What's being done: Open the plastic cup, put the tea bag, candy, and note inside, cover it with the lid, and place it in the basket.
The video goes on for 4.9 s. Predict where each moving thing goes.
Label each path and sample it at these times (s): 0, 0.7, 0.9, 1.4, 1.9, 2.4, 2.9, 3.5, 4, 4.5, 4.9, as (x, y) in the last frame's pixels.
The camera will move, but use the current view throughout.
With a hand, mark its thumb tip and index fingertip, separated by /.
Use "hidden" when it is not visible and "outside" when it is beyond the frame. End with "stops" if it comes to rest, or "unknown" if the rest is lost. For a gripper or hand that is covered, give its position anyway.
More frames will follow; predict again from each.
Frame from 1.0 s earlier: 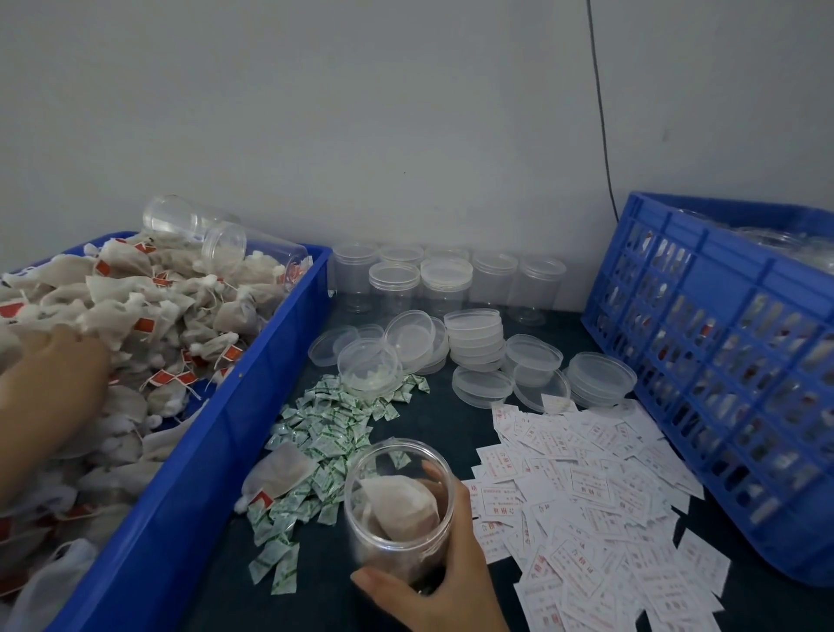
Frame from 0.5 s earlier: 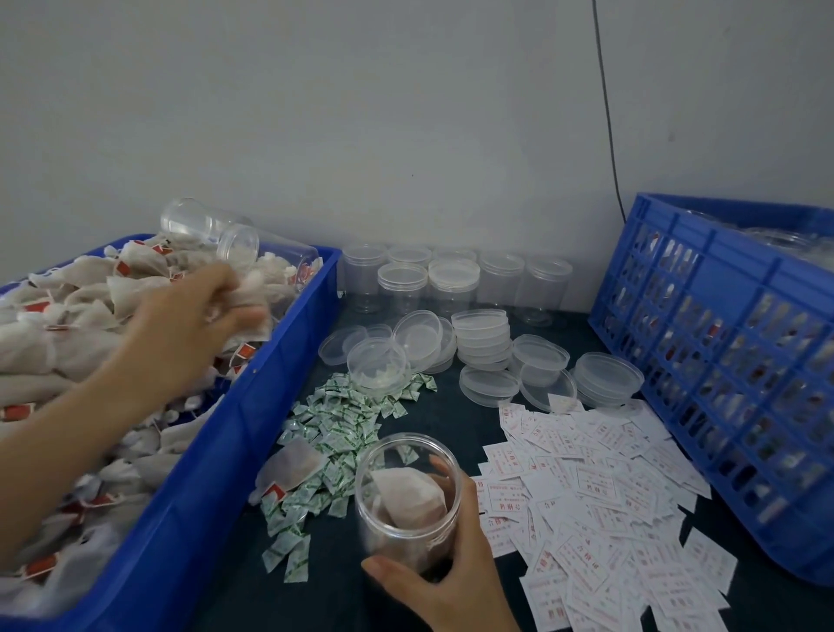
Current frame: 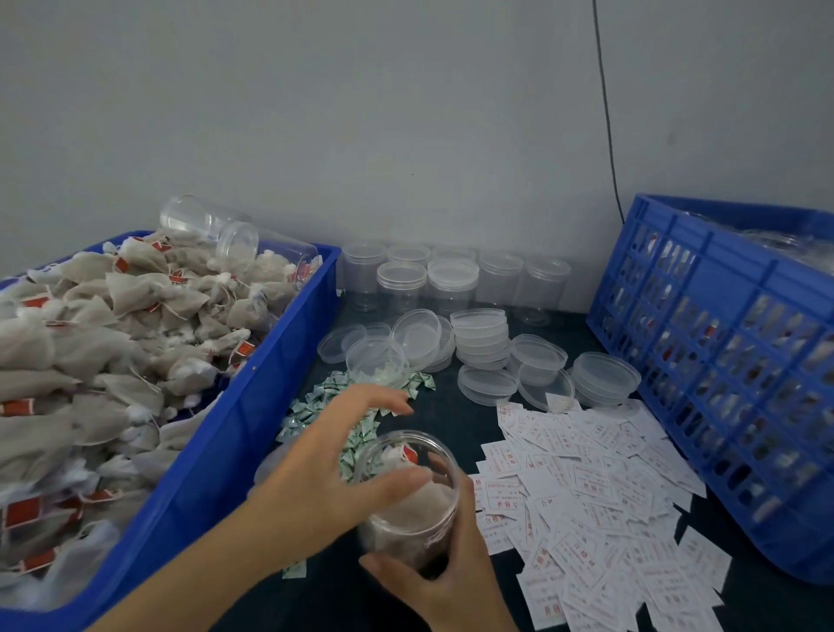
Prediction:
clear plastic cup: (408, 502) (391, 502) (392, 502) (389, 498) (390, 504) (388, 500) (388, 501) (381, 507) (406, 491) outside outside
white tea bag with red tag: (407, 485) (395, 499) (399, 501) (392, 499) (387, 507) (384, 505) (383, 506) (380, 524) (400, 498) (778, 316) outside
small green candy packet: hidden hidden hidden (392, 386) (386, 489) (406, 489) (405, 486) hidden hidden hidden hidden
white paper note with red print: hidden hidden hidden hidden hidden (501, 455) (470, 397) (381, 482) (423, 475) (817, 279) hidden
left hand: (429, 486)/(418, 411) (416, 559)/(397, 452) (408, 563)/(392, 456) (438, 575)/(381, 446) (436, 563)/(392, 447) (440, 579)/(377, 449) (441, 575)/(375, 446) (440, 554)/(376, 435) (456, 549)/(396, 435) outside/(738, 229) outside
right hand: (354, 572)/(415, 448) (367, 451)/(348, 412) (364, 445)/(359, 425) (392, 384)/(388, 385) (388, 483)/(384, 478) (482, 468)/(481, 434) (445, 384)/(458, 379) (360, 515)/(352, 460) (385, 525)/(399, 417) (798, 307)/(712, 240) outside

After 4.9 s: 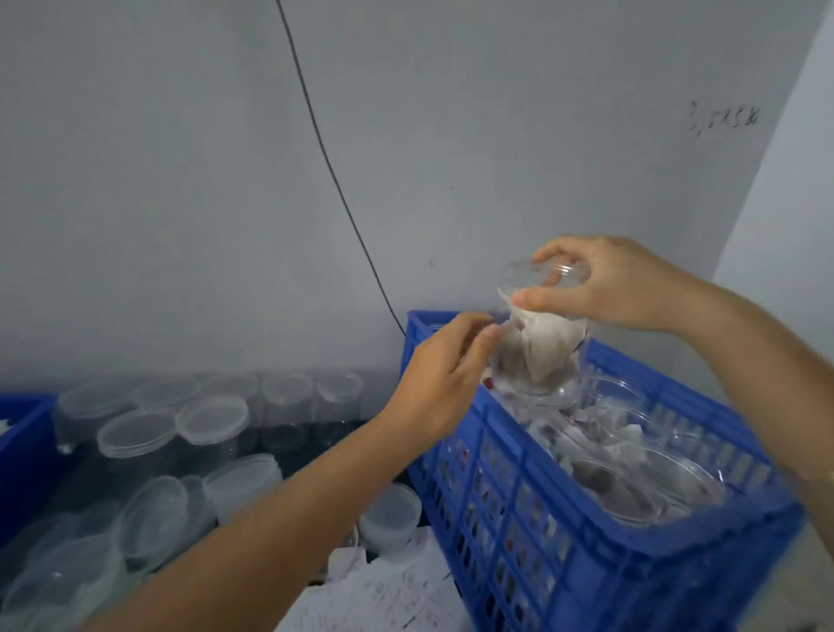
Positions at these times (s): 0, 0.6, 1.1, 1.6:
clear plastic cup: (542, 331) (499, 304) (478, 338) (478, 338)
white tea bag with red tag: (545, 334) (502, 316) hidden hidden
left hand: (499, 327)/(509, 329) (470, 356)/(474, 373) (478, 359)/(477, 373) (481, 359)/(474, 378)
right hand: (508, 293)/(522, 263) (487, 297)/(517, 279) (462, 330)/(494, 340) (507, 320)/(511, 320)

